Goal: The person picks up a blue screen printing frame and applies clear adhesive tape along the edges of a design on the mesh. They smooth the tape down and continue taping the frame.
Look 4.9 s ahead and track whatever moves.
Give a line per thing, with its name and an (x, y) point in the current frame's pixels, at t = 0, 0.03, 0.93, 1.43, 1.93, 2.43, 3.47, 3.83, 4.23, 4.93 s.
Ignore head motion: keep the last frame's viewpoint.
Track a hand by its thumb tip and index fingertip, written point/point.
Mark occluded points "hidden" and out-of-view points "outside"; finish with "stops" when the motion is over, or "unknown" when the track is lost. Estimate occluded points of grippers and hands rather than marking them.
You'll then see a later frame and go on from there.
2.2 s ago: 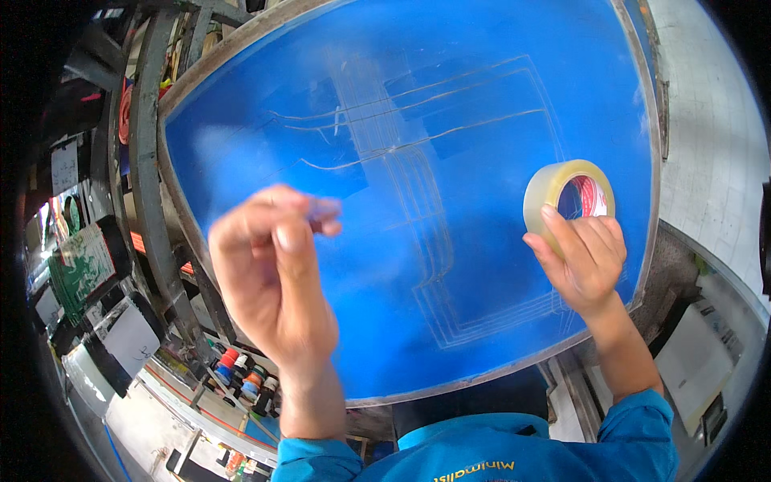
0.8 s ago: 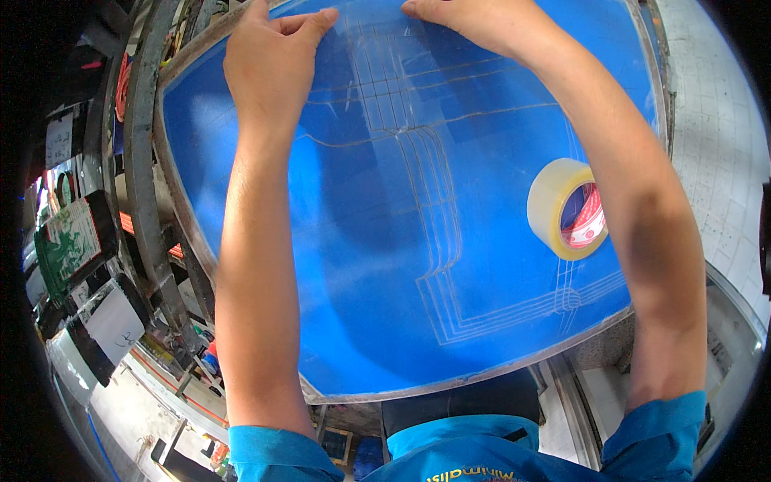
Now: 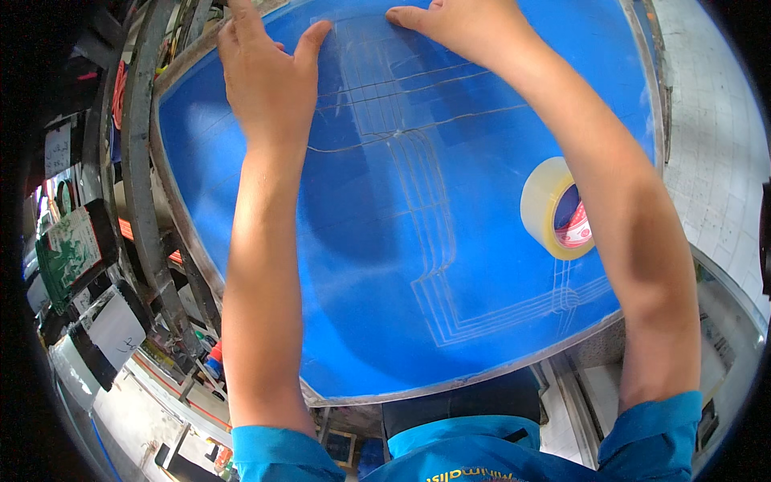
roll of clear adhesive tape: (563, 207) (563, 207) (561, 203) (505, 341) (481, 342) (481, 343) (485, 348) (495, 353) (501, 357) (516, 348)
left hand: (319, 12)/outside (323, 15)/outside (293, 63)/(271, 35) (395, 307)/(400, 283) (431, 302)/(443, 291) (450, 320)/(452, 304) (445, 337)/(449, 325) (440, 332)/(450, 317) (452, 340)/(473, 330) (459, 332)/(475, 331)
right hand: (411, 6)/outside (410, 10)/outside (568, 266)/(570, 235) (533, 369)/(524, 346) (518, 362)/(499, 346) (498, 379)/(497, 356) (489, 385)/(497, 364) (542, 325)/(517, 342) (542, 313)/(503, 325) (555, 302)/(528, 322)

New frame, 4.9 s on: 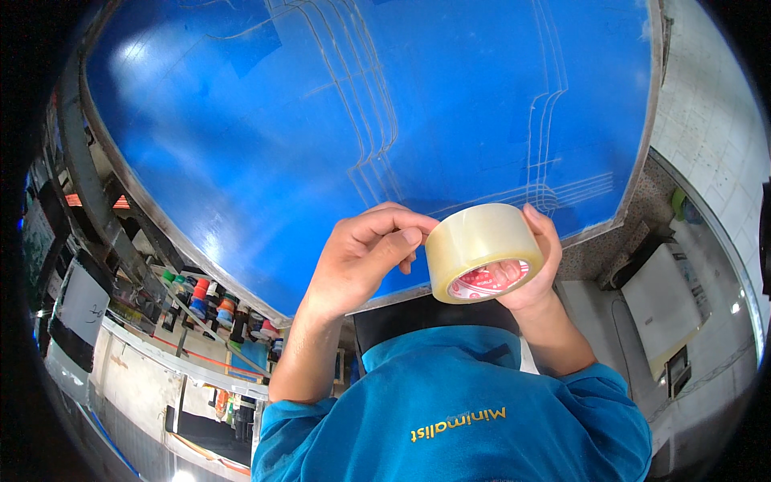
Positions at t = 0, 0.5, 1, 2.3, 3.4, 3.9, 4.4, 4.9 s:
roll of clear adhesive tape: (484, 253) (474, 267) (506, 253) (493, 278) (468, 279) (466, 280) (458, 295) (467, 302)
left hand: (412, 231)/(434, 231) (415, 241)/(432, 229) (420, 245)/(436, 224) (441, 266)/(457, 262) (425, 276)/(428, 252) (423, 271)/(428, 247) (404, 277)/(411, 270) (411, 297)/(406, 291)
right hand: (530, 201)/(498, 222) (523, 235)/(510, 265) (553, 203)/(514, 208) (533, 228)/(516, 261) (453, 319)/(486, 312) (453, 317)/(488, 310) (451, 332)/(480, 318) (477, 319)/(493, 305)

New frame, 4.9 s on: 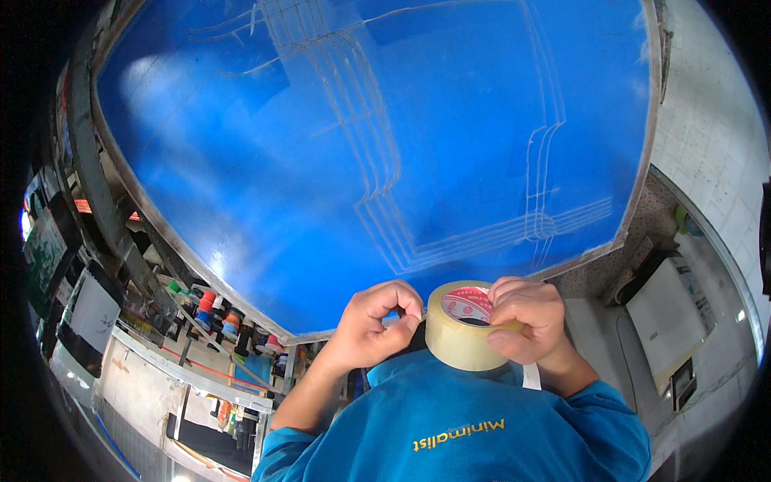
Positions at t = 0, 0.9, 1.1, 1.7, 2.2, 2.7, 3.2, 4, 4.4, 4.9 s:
roll of clear adhesive tape: (470, 325) (463, 299) (460, 300) (434, 299) (483, 301) (549, 340) (538, 331) (590, 183) stops
long strip of clear tape: hidden hidden (408, 269) (380, 153) (329, 291) (349, 447) (354, 431) (335, 427) (356, 297) (395, 148)
left hand: (417, 319)/(412, 314) (418, 281)/(421, 276) (380, 249)/(379, 247) outside/(349, 34) (138, 190)/(138, 178) (157, 467)/(141, 454) (145, 451)/(148, 443) (142, 401)/(113, 405) (189, 253)/(161, 234) (313, 86)/(305, 74)
right hand: (479, 341)/(495, 328) (476, 332)/(494, 315) (460, 340)/(480, 314) (430, 293)/(437, 255) (480, 315)/(479, 286) (521, 439)/(513, 440) (545, 406)/(559, 381) (553, 331)/(622, 285) (475, 326)/(492, 284) (467, 226)/(468, 225)

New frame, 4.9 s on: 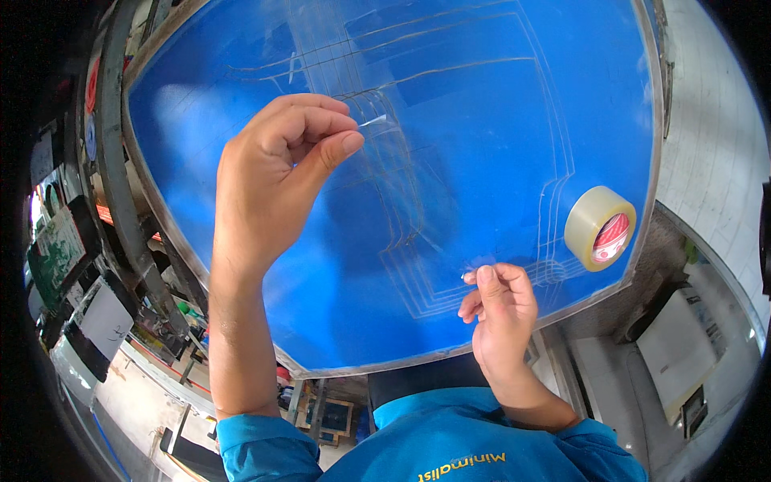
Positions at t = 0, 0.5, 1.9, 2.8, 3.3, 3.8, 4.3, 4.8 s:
long strip of clear tape: (424, 199) (415, 192) (394, 177) stops
left hand: (352, 135)/(344, 121) (365, 118)/(355, 112) (362, 103)/(340, 75) (370, 100)/(344, 72) (366, 104)/(331, 75) (426, 191)/(388, 118) (463, 183)/(413, 94) (451, 333)/(442, 278)
right hand: (485, 272)/(486, 271) (467, 278)/(477, 269) (433, 271)/(436, 277) (433, 263)/(435, 272) (427, 260)/(434, 276) (442, 260)/(436, 284) (455, 263)/(439, 281) (535, 258)/(480, 283)

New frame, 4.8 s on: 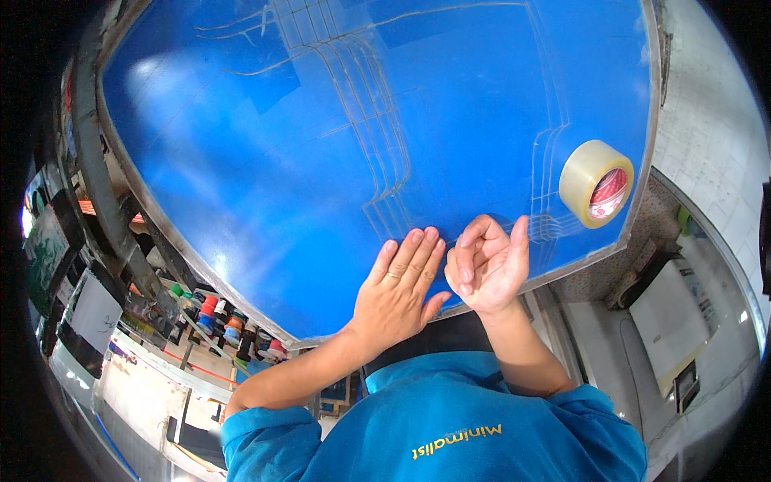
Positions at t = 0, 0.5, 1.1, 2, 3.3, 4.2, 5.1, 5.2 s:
roll of clear adhesive tape: (596, 183) (596, 183) (596, 183) (597, 206) (377, 334) (445, 350) (448, 356) (445, 357)
left hand: (443, 295)/(432, 236) (435, 191)/(393, 126) (417, 115)/(377, 45) (439, 312)/(437, 275) (353, 319)/(356, 302) (415, 337)/(414, 325) stops
right hand: (530, 215)/(472, 240) (517, 211)/(461, 238) (502, 218)/(451, 247) (579, 248)/(592, 227) (383, 357)/(389, 340) (428, 374)/(446, 369) (432, 377)/(448, 374) (428, 378)/(444, 375)

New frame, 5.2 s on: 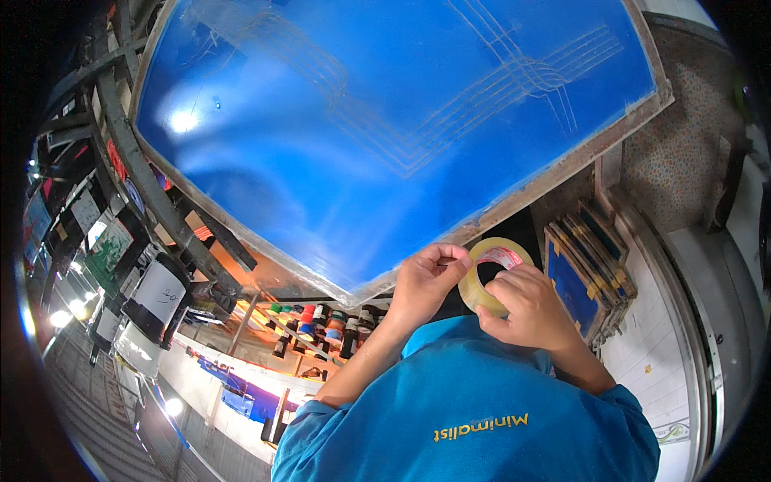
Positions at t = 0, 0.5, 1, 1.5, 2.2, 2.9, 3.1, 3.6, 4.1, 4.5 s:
roll of clear adhesive tape: (496, 277) (468, 272) (457, 278) (440, 262) (471, 234) (544, 325) (538, 314) (619, 95) stops
long strip of clear tape: hidden hidden hidden hidden (380, 137) (334, 387) (333, 386) (332, 385) (364, 343) (379, 168)
left hand: (465, 259)/(465, 255) (436, 260)/(441, 251) (421, 268)/(421, 263) (409, 248)/(398, 230) (275, 88)/(275, 56) (122, 378)/(118, 368) (145, 357)/(142, 344) (149, 322)/(163, 319) (154, 312)/(142, 290) (292, 118)/(240, 76)
right hand: (483, 308)/(501, 301) (456, 305)/(471, 297) (452, 312)/(463, 299) (445, 297)/(456, 278) (463, 226)/(473, 200) (531, 392)/(532, 401) (546, 393)/(551, 371) (599, 106)/(621, 80) (545, 400)/(548, 380) (459, 202)/(463, 196)

